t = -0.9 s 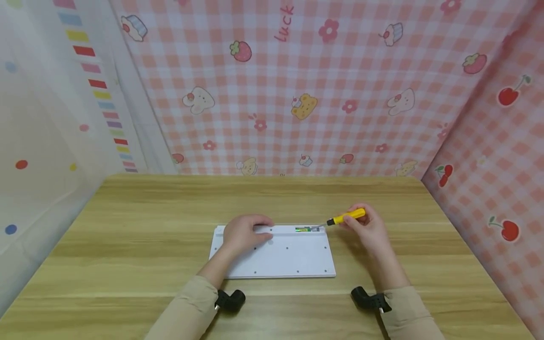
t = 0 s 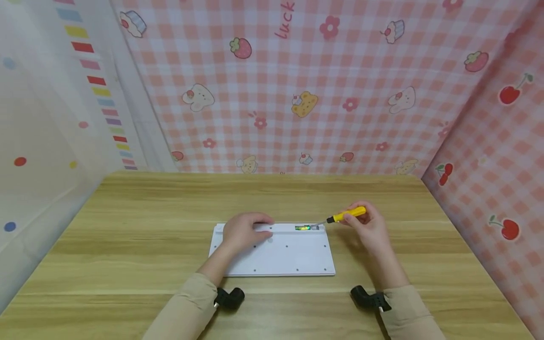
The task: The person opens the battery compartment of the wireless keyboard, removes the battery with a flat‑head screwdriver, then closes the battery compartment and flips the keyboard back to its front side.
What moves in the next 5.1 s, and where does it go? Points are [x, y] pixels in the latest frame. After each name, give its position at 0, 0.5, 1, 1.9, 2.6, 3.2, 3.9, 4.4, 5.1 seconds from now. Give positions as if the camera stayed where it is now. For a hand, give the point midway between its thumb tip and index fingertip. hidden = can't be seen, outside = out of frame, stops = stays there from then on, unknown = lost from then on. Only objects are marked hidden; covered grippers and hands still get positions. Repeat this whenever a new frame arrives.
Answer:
yellow-handled screwdriver: [341, 216] [336, 214] [348, 210] [363, 217] [400, 240] [409, 249] stops
right hand: [342, 209] [339, 207] [350, 204] [364, 213] [398, 234] [407, 243] [415, 232] [383, 223] [323, 222]

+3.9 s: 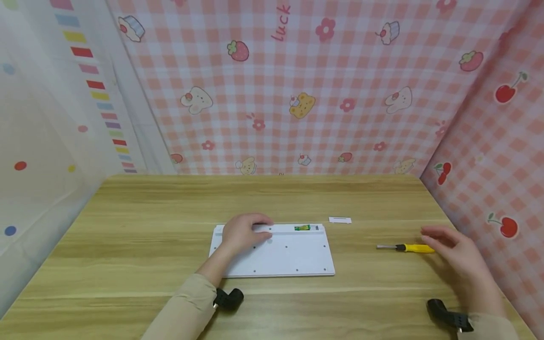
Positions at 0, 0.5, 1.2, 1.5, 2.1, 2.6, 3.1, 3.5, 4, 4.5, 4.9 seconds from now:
green and yellow battery: [303, 228] [303, 228] [303, 228] [303, 228] [303, 228] [302, 228] [303, 228] [307, 227] [307, 211] [303, 210] [303, 213]
right hand: [414, 231] [382, 222] [322, 223] [309, 221] [303, 224] [303, 224] [305, 224] [311, 222] [310, 209] [305, 207] [305, 210]

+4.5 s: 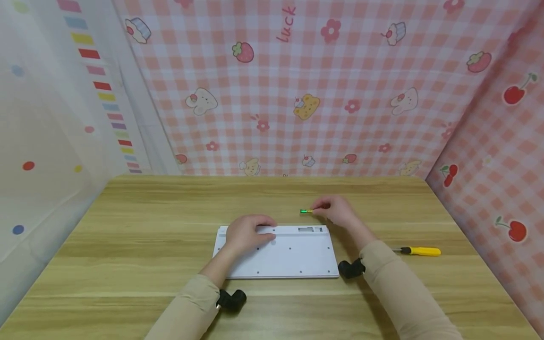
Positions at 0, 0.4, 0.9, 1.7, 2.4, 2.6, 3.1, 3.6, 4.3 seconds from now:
right hand: [309, 208] [309, 211] [310, 212] [329, 210] [337, 216] stops

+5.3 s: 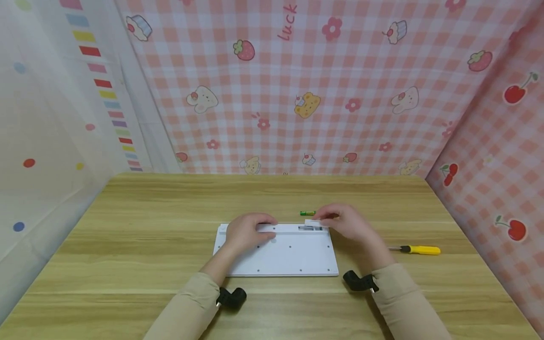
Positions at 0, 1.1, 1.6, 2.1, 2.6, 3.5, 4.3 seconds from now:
left hand: [275, 226] [275, 226] [275, 226] [275, 226] [275, 226] [299, 235] [324, 248]
right hand: [314, 218] [306, 228] [305, 228] [307, 228] [316, 225] [327, 232] [335, 236]

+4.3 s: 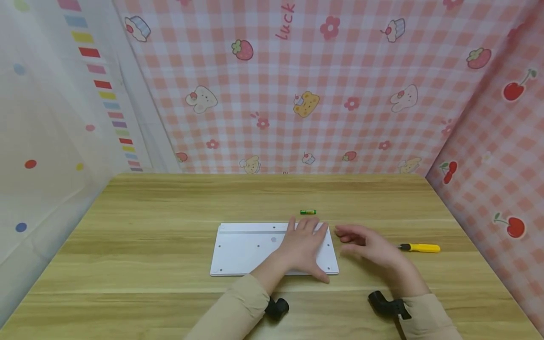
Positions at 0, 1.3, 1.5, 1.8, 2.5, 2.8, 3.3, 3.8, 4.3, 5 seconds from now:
white wireless keyboard: [274, 248] [287, 226] [282, 223] [278, 214] [284, 208] [286, 208] [283, 212] [282, 219] [282, 228] [286, 243]
left hand: [324, 246] [318, 193] [308, 188] [293, 180] [274, 173] [269, 175] [251, 185] [234, 200] [230, 217] [231, 240]
right hand: [335, 234] [336, 229] [334, 229] [325, 231] [313, 228] [315, 226] [321, 227] [331, 222] [335, 220] [338, 223]

